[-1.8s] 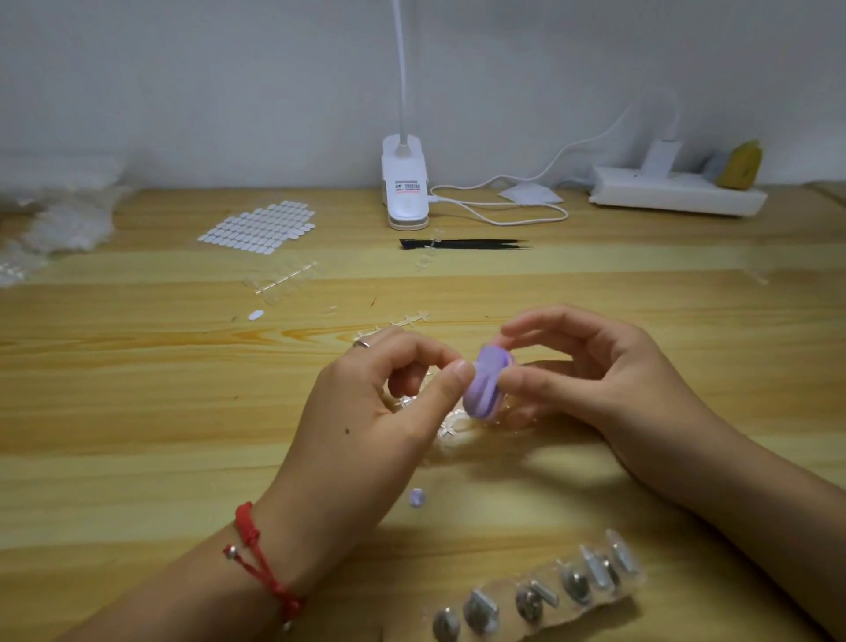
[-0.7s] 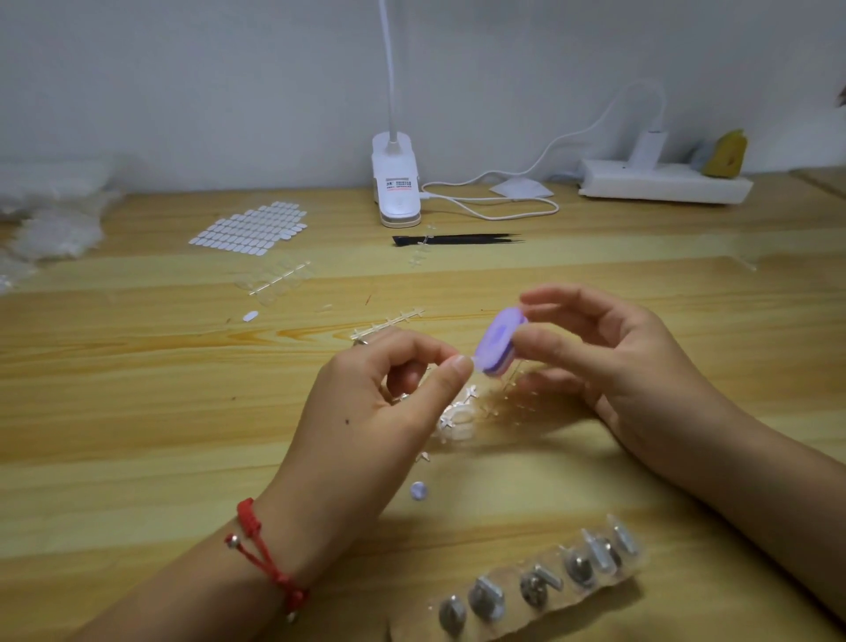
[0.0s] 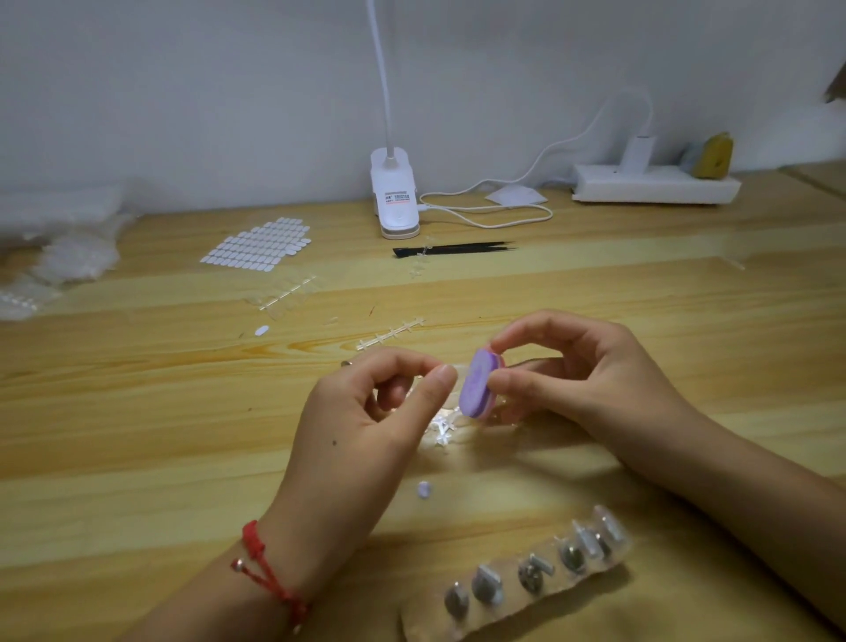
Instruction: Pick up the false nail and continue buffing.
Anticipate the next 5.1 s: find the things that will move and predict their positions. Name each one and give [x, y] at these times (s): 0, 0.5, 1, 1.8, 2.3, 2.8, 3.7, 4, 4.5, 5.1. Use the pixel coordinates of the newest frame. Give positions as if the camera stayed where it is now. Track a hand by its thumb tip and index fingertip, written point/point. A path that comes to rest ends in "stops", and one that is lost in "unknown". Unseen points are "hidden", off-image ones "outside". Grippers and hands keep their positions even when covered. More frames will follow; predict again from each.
purple nail buffer block: [480, 383] [478, 394] [483, 386] [481, 390] [474, 398] [477, 393] [485, 383] [486, 382] [483, 399] [476, 417]
clear false nail: [459, 369] [468, 379] [467, 375] [464, 371] [462, 366] [467, 371] [470, 374] [477, 380] [471, 374] [468, 364]
left hand: [458, 373]/[460, 388] [466, 374]/[462, 398] [470, 377]/[462, 397] [463, 373]/[462, 391] [462, 369]/[462, 385] [466, 373]/[465, 390] [472, 375]/[471, 393] [474, 380]/[477, 398] [470, 372]/[470, 395] [466, 369]/[467, 381]
right hand: [495, 392]/[487, 355] [495, 397]/[487, 358] [510, 396]/[494, 342] [504, 392]/[486, 306] [501, 400]/[482, 346] [506, 394]/[493, 349] [511, 390]/[504, 337] [513, 390]/[499, 343] [495, 410]/[491, 357] [501, 419]/[491, 369]

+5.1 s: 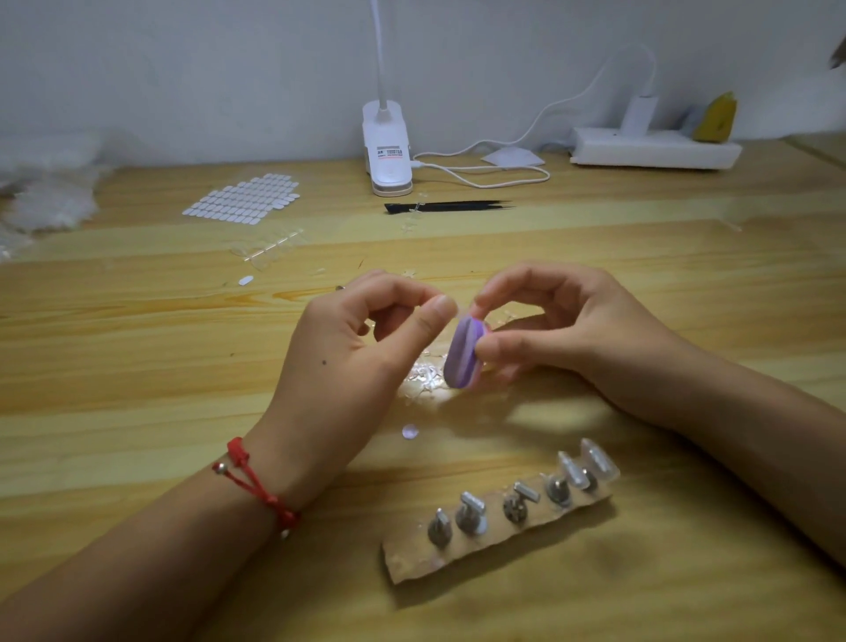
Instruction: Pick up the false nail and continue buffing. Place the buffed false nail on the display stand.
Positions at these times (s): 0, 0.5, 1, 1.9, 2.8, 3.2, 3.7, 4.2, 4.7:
purple nail buffer block: [464, 351] [477, 343] [469, 324] [471, 355] [537, 308] [548, 323] [562, 343] stops
clear false nail: [457, 302] [454, 296] [467, 310] [444, 295] [480, 328] [483, 326] [551, 493] [528, 492] [528, 492]
left hand: [456, 307]/[456, 319] [451, 298]/[453, 311] [478, 309]/[469, 325] [454, 294]/[446, 310] [525, 342]/[488, 360] [511, 346]/[485, 309] [593, 532]/[547, 493] [585, 520]/[519, 488] [579, 521]/[522, 497]
right hand: [490, 352]/[481, 302] [491, 327]/[475, 274] [487, 325]/[459, 285] [483, 361]/[460, 316] [483, 309]/[474, 337] [482, 307]/[484, 354] [500, 294]/[494, 319] stops

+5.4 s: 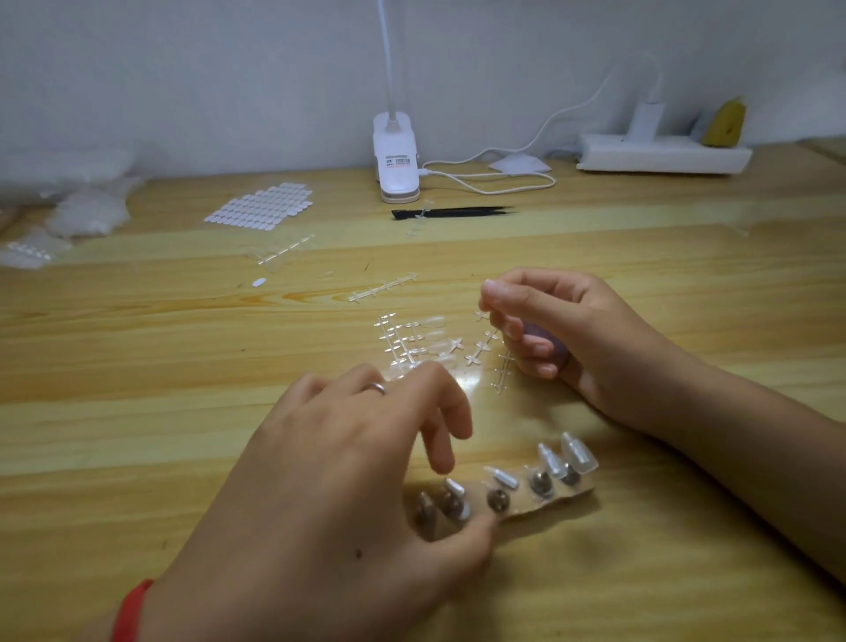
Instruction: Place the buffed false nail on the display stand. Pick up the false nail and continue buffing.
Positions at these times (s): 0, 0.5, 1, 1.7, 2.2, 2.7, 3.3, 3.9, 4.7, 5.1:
purple nail buffer block: [546, 339] [539, 320] [503, 314] [539, 299] [554, 295] [523, 308] [514, 336] [509, 292] [442, 346] [443, 351]
clear false nail: hidden hidden hidden hidden hidden hidden [441, 349] [439, 298] [424, 316] [426, 321]
small metal nail holder: [455, 500] [452, 385] [434, 348] [454, 499] stops
strip of clear false nails: hidden hidden hidden [425, 369] [429, 371] [460, 280] [472, 309] [423, 399] stops
left hand: [515, 546]/[478, 455] [497, 395]/[439, 319] [454, 364]/[411, 295] [432, 360]/[432, 317] [449, 391]/[428, 354] [479, 343]/[448, 270] [445, 363]/[448, 370] [459, 306]/[443, 323] [431, 321]/[435, 341] [433, 326]/[433, 351]
right hand: [489, 299]/[482, 319] [493, 281]/[477, 299] [507, 313]/[462, 286] [539, 302]/[503, 263] [563, 297]/[524, 259] [466, 326]/[462, 264] [456, 375]/[437, 308] [511, 277]/[464, 251] [455, 328]/[425, 299] [448, 328]/[426, 304]

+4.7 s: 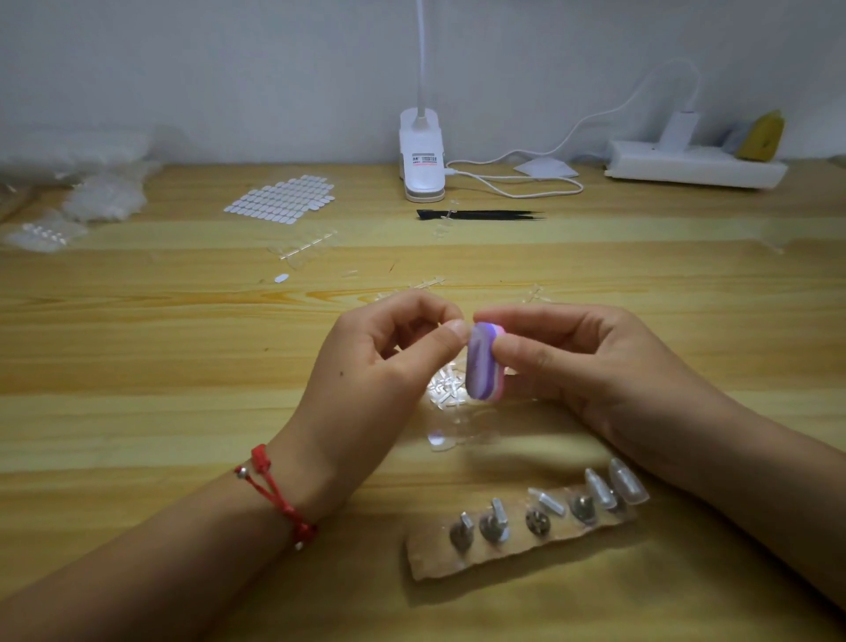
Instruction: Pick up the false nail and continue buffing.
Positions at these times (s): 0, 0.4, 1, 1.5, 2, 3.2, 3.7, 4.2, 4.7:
purple nail buffer block: [484, 360] [486, 366] [495, 338] [483, 342] [495, 329] [492, 333] [512, 309] [576, 346] [585, 398]
clear false nail: [465, 327] [468, 332] [475, 344] [447, 306] [449, 316] [453, 326] [467, 341] [493, 320] [502, 350]
left hand: [473, 333]/[475, 353] [475, 338]/[473, 364] [478, 345]/[475, 371] [450, 311]/[453, 328] [456, 316]/[443, 344] [463, 322]/[451, 353] [468, 340]/[460, 366] [495, 332]/[497, 336] [516, 372]/[502, 324]
right hand: [502, 343]/[466, 309] [494, 343]/[467, 314] [522, 336]/[491, 313] [515, 356]/[499, 318] [522, 329]/[521, 299] [515, 336]/[533, 308] [537, 301]/[536, 272] [509, 336]/[498, 337] [502, 337]/[502, 381]

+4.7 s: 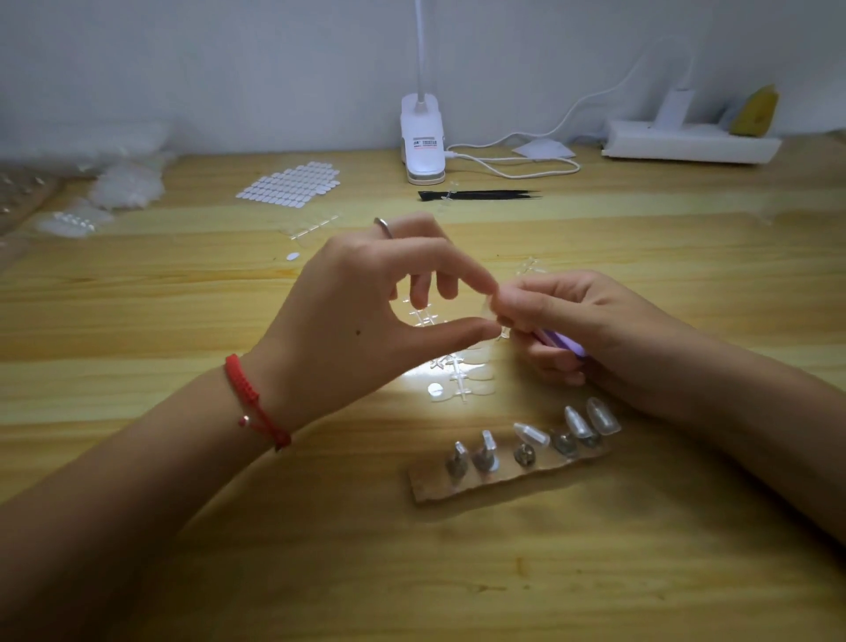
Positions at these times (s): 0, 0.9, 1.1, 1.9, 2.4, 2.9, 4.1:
purple nail buffer block: [562, 342] [555, 329] [554, 330] [555, 328] [560, 300] [567, 334] [521, 309]
clear false nail: [492, 307] [486, 436] stops
clear false nail: hidden hidden hidden hidden [468, 300] [466, 298] [467, 277]
strip of clear false nails: [463, 368] [463, 368] [463, 368] [461, 366] [471, 243] [476, 233] [444, 355]
left hand: [503, 323]/[492, 283] [515, 469]/[487, 426] [514, 468]/[489, 429] [463, 392]/[444, 394] [472, 304]/[476, 309] [473, 299]/[480, 307] [477, 272]/[476, 299]
right hand: [489, 291]/[490, 330] [505, 297]/[477, 297] [503, 297]/[473, 296] [507, 299]/[474, 295] [482, 313]/[470, 306] [494, 299]/[480, 307] [528, 305]/[469, 253]

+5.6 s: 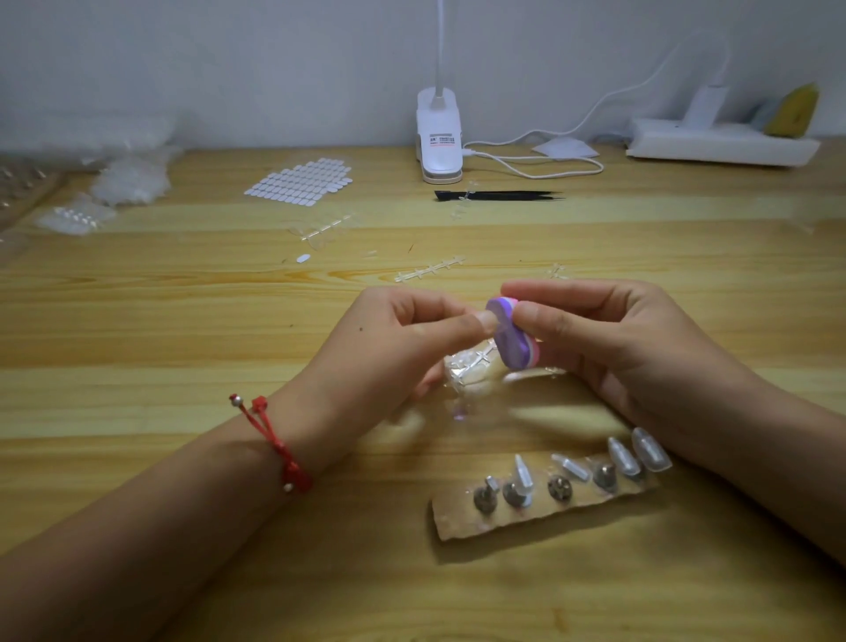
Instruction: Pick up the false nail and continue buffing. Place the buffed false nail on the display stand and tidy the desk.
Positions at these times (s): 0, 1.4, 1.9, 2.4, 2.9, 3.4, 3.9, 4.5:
purple nail buffer block: [512, 332] [509, 326] [500, 345] [501, 336] hidden hidden hidden hidden
clear false nail: [488, 319] [479, 308] [477, 308] [478, 311] [496, 293] [508, 343] [472, 433] [495, 482]
left hand: [490, 313]/[491, 342] [485, 306]/[483, 332] [488, 306]/[483, 331] [484, 307]/[476, 332] [493, 293]/[505, 311] [516, 358]/[509, 327] [503, 478]/[490, 438] [529, 523]/[497, 492]
right hand: [527, 322]/[494, 290] [512, 339]/[520, 305] [505, 344]/[514, 303] [511, 339]/[501, 270] [500, 315]/[494, 315] [519, 350]/[506, 379] [527, 346]/[474, 328] [516, 365]/[486, 335]

